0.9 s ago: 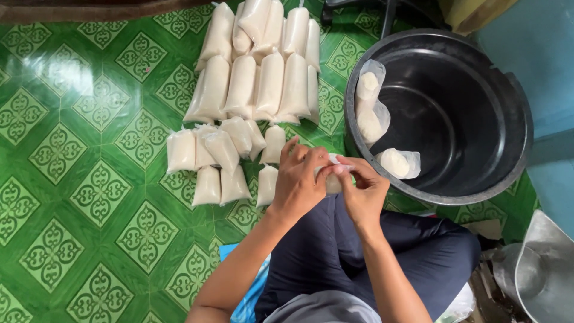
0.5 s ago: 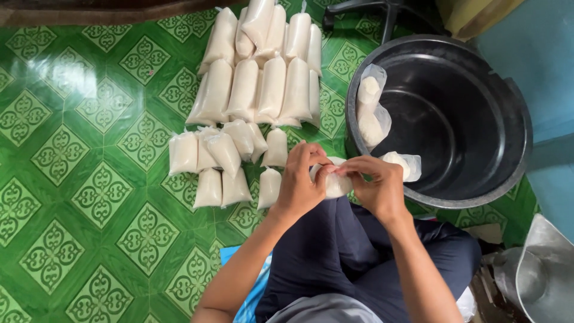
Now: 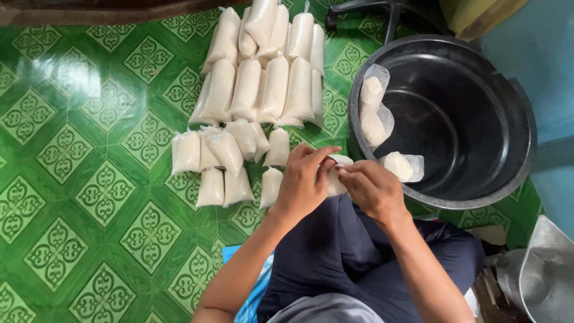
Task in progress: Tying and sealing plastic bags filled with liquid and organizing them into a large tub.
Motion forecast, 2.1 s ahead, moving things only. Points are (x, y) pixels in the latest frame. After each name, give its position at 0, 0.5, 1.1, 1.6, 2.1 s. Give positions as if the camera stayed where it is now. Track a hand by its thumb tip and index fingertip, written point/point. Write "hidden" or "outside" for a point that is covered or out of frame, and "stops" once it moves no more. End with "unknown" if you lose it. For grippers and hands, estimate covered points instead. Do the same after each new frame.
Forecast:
left hand: (335, 163)/(339, 153) (339, 170)/(339, 167) (345, 161)/(339, 154) (334, 148)/(332, 146) (328, 171)/(332, 162)
right hand: (346, 171)/(344, 172) (340, 178)/(343, 183) (339, 172)/(339, 178) (344, 183)/(341, 190) (348, 177)/(342, 172)

